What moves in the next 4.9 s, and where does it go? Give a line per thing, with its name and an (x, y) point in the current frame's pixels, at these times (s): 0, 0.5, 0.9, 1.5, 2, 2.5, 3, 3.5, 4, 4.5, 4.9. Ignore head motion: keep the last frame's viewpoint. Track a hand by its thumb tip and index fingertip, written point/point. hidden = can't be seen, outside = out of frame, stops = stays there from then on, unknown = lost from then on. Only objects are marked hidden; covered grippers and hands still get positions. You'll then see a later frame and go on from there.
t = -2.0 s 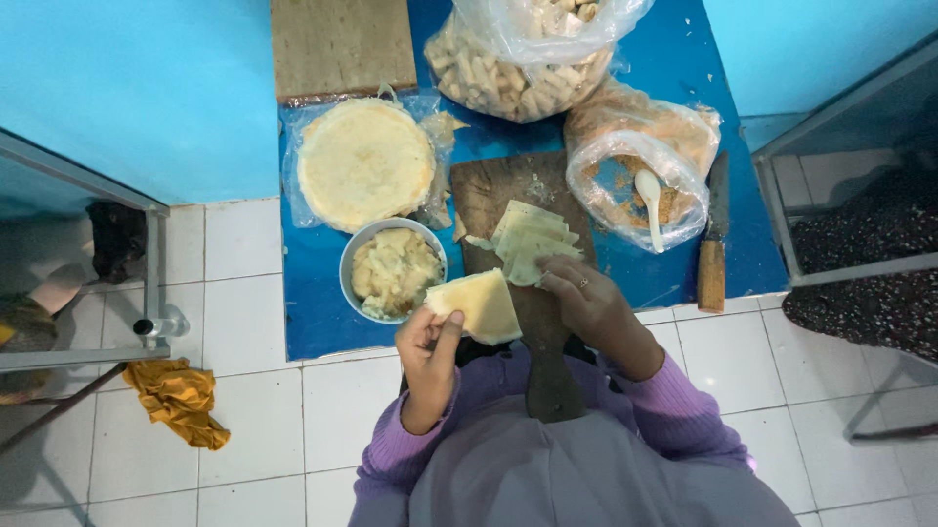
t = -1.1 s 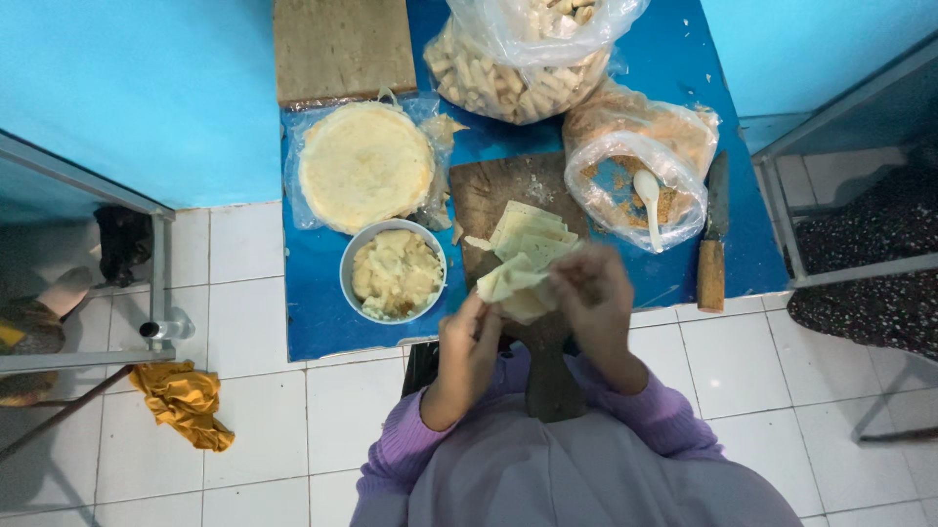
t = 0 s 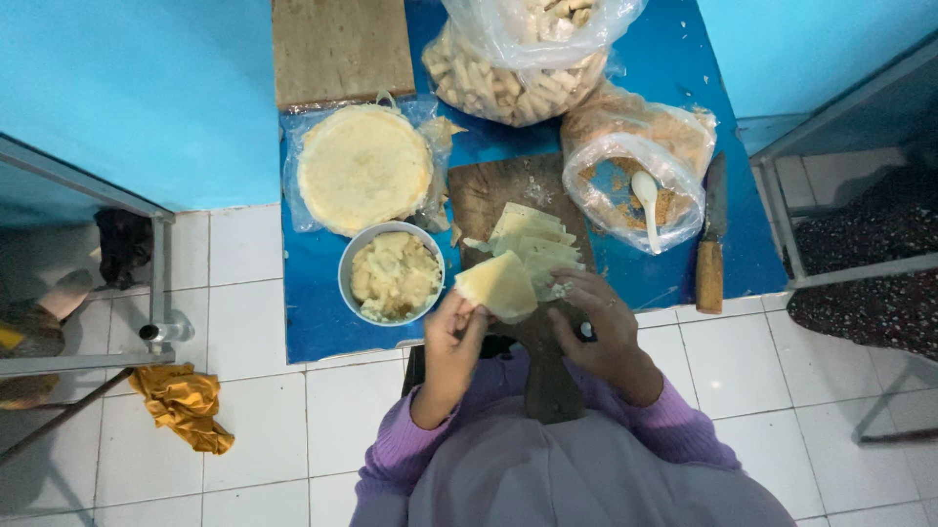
small stack of cut pastry wrappers: (498, 285) (515, 301) (497, 302) (484, 293) (516, 283) (521, 289) (509, 292) (472, 301) (476, 297) (513, 233) (493, 153)
thin pastry wrapper: hidden hidden hidden hidden hidden (539, 288) (544, 294) (545, 290) (554, 302) stops
thin pastry wrapper: hidden (529, 293) (568, 257) (555, 287) (560, 276) stops
left hand: (483, 309)/(489, 281) (505, 307)/(503, 294) (491, 306)/(490, 296) (470, 301)/(476, 291) (506, 311)/(513, 294) (511, 309)/(509, 286) (504, 305)/(507, 281) (451, 307)/(455, 285) (462, 306)/(463, 287) (441, 316)/(430, 294) (398, 308)/(331, 255)
right hand: (547, 314)/(559, 294) (537, 301)/(550, 278) (594, 250)/(611, 226) (574, 318)/(559, 304) (523, 321)/(538, 299) (530, 306)/(539, 290) (566, 284)/(574, 253) (576, 309)/(574, 302) (562, 341)/(565, 322) (522, 247)/(519, 174) (473, 223)/(434, 195)

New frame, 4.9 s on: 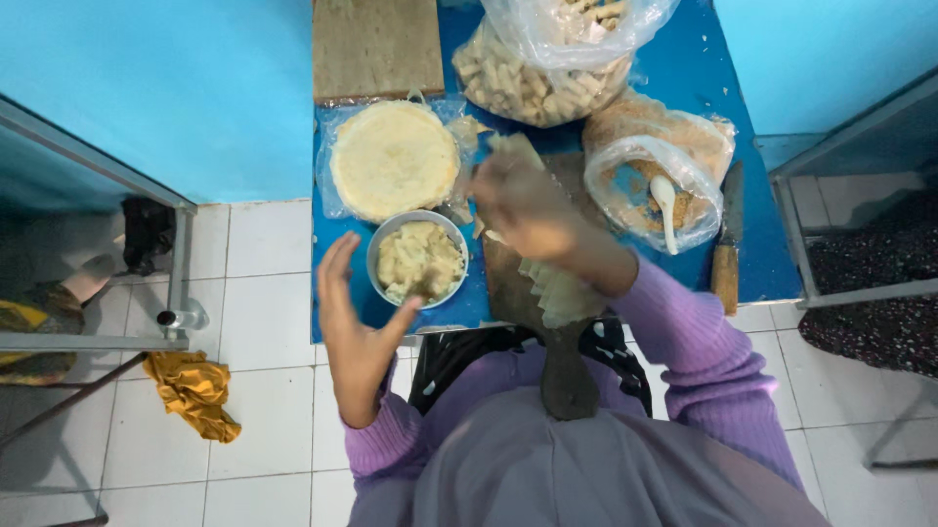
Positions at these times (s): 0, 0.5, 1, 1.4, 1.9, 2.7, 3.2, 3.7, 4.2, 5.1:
left hand: (417, 298)/(357, 241) (452, 303)/(376, 222) (454, 305)/(374, 222) (454, 305)/(375, 222) (483, 317)/(429, 250) (559, 337)/(554, 302) stops
right hand: (493, 219)/(458, 189) (459, 300)/(447, 290) (474, 280)/(447, 283) (475, 289)/(455, 279) (555, 274)/(511, 253) (571, 313)/(572, 274) (576, 325)/(566, 283) (582, 302)/(554, 253) (569, 276)/(542, 225) (576, 271)/(555, 229)

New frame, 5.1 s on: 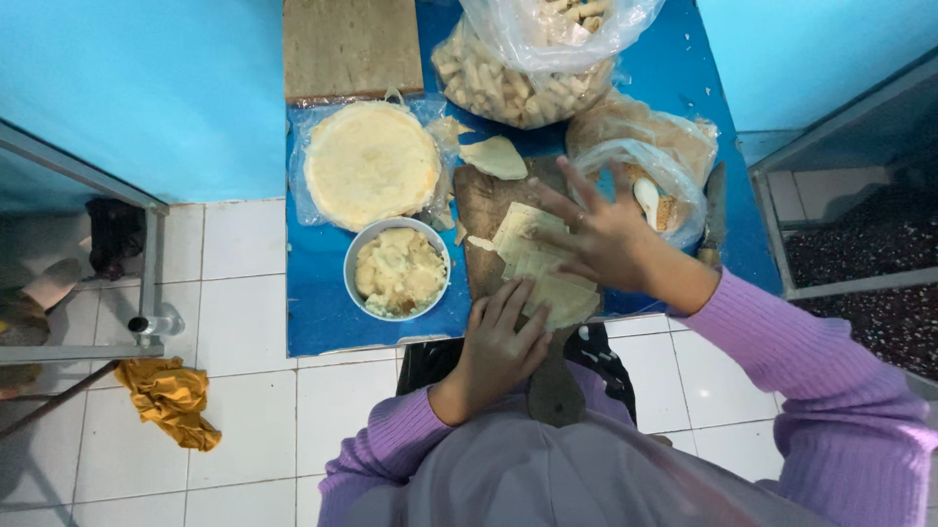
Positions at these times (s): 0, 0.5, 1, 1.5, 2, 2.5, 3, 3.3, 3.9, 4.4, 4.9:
left hand: (546, 336)/(545, 304) (546, 334)/(545, 304) (546, 333)/(545, 303) (547, 335)/(546, 304) (545, 334)/(546, 303) (543, 334)/(548, 303) (540, 337)/(537, 314) (536, 315)/(532, 275) (541, 335)/(541, 294) (543, 332)/(542, 308) (540, 330)/(545, 303)
right hand: (561, 274)/(540, 230) (546, 252)/(530, 210) (546, 244)/(532, 211) (560, 276)/(545, 253) (578, 302)/(558, 275) (583, 294)/(559, 273) (532, 312)/(517, 269) (437, 311)/(423, 286) (436, 305)/(440, 296) (472, 306)/(454, 271) (547, 256)/(542, 220)

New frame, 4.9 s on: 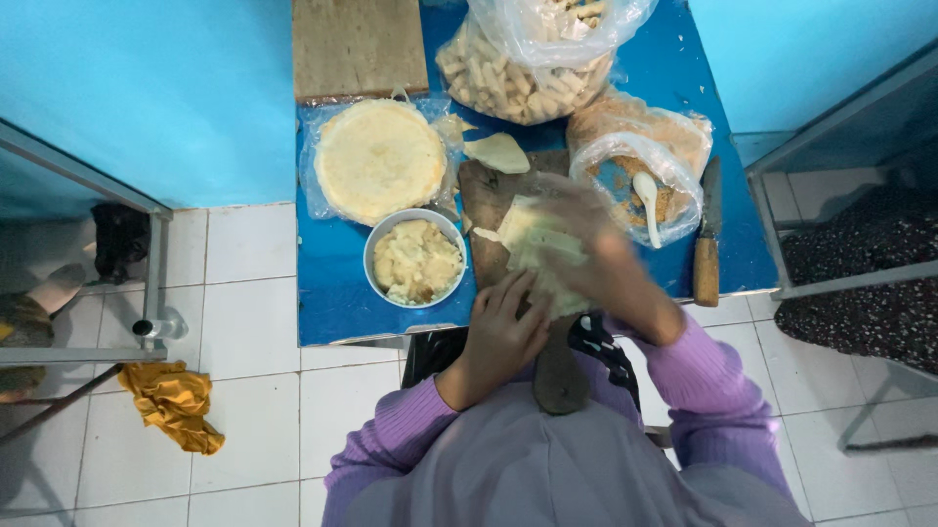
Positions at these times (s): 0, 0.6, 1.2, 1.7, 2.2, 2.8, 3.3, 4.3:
white plastic spoon: (648, 201) (652, 207) (653, 203) (640, 206) (582, 284) (601, 272) (651, 201) (651, 201)
left hand: (544, 323)/(548, 296) (549, 315)/(529, 303) (541, 311)/(537, 290) (539, 310)/(533, 287) (531, 308)/(526, 288) (532, 306)/(526, 286) (541, 313)/(541, 299) (543, 320)/(551, 297)
right hand: (549, 249)/(545, 214) (650, 228)/(668, 202) (653, 202)/(659, 191) (672, 215)/(693, 203) (633, 276)/(646, 262) (660, 298)/(677, 305) (592, 288)/(611, 267) (563, 320)/(575, 296)

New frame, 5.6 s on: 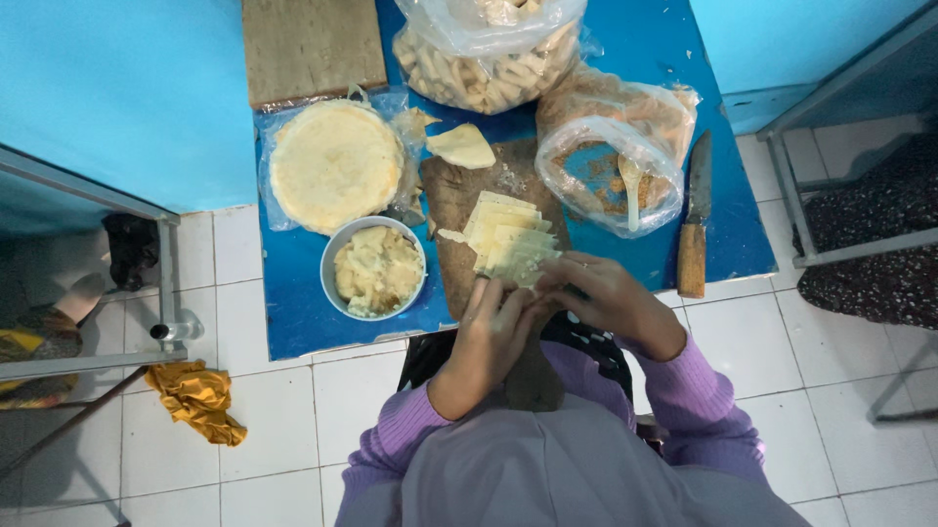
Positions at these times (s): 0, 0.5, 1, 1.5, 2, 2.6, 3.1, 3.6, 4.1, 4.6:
white plastic spoon: (630, 184) (630, 184) (630, 184) (630, 184) (630, 184) (632, 177) (626, 172) (615, 177) (617, 210) (546, 281)
thin pastry wrapper: (529, 283) (522, 274) (520, 271) (520, 242) (544, 234) hidden hidden hidden hidden hidden
left hand: (532, 309)/(531, 293) (517, 298)/(520, 281) (516, 287)/(512, 277) (514, 288)/(497, 246) (538, 312)/(499, 252) (520, 300)/(497, 289) (516, 292)/(506, 290) (509, 297)/(504, 282) (508, 302)/(501, 279) (509, 295)/(499, 275)
right hand: (550, 296)/(542, 276) (545, 285)/(531, 262) (538, 283)/(527, 271) (542, 245)/(558, 200) (566, 289)/(536, 237) (626, 203)/(645, 177) (644, 185)/(657, 170) (614, 180)/(632, 163) (662, 220)/(690, 206) (602, 294)/(618, 296)

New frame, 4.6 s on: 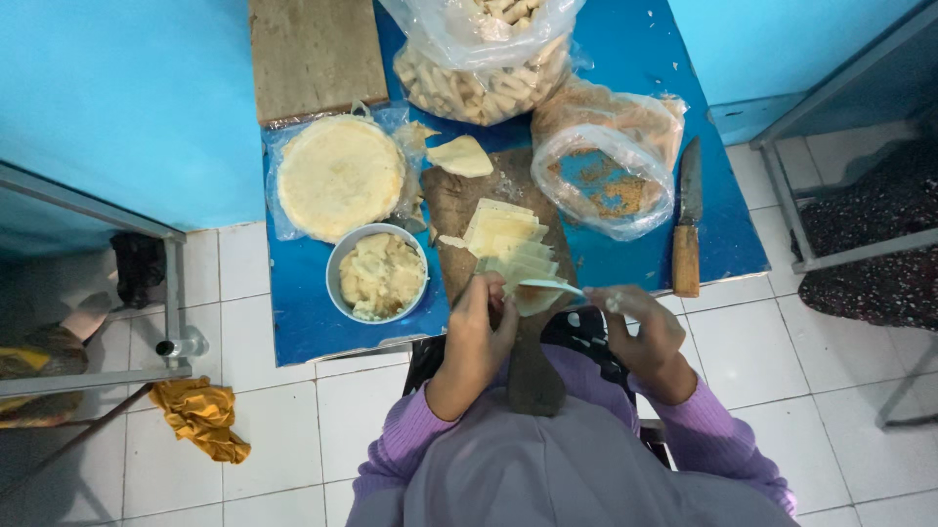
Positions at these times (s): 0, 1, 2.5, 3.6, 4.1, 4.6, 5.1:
white plastic spoon: (545, 285) (624, 190) (624, 190) (624, 190) (624, 190) (624, 190) hidden
thin pastry wrapper: (528, 288) (533, 288) (525, 282) (516, 264) (512, 260) (522, 253) (589, 183)
left hand: (510, 300)/(500, 281) (526, 309)/(528, 290) (517, 302)/(522, 290) (509, 291)/(511, 278) (501, 283)/(499, 254) (513, 286)/(498, 239) (514, 292)/(491, 245)
right hand: (601, 296)/(616, 298) (561, 287)/(572, 250) (544, 293)/(541, 267) (533, 285)/(525, 266) (532, 277)/(520, 258) (541, 264)/(547, 210) (570, 212)/(552, 133)

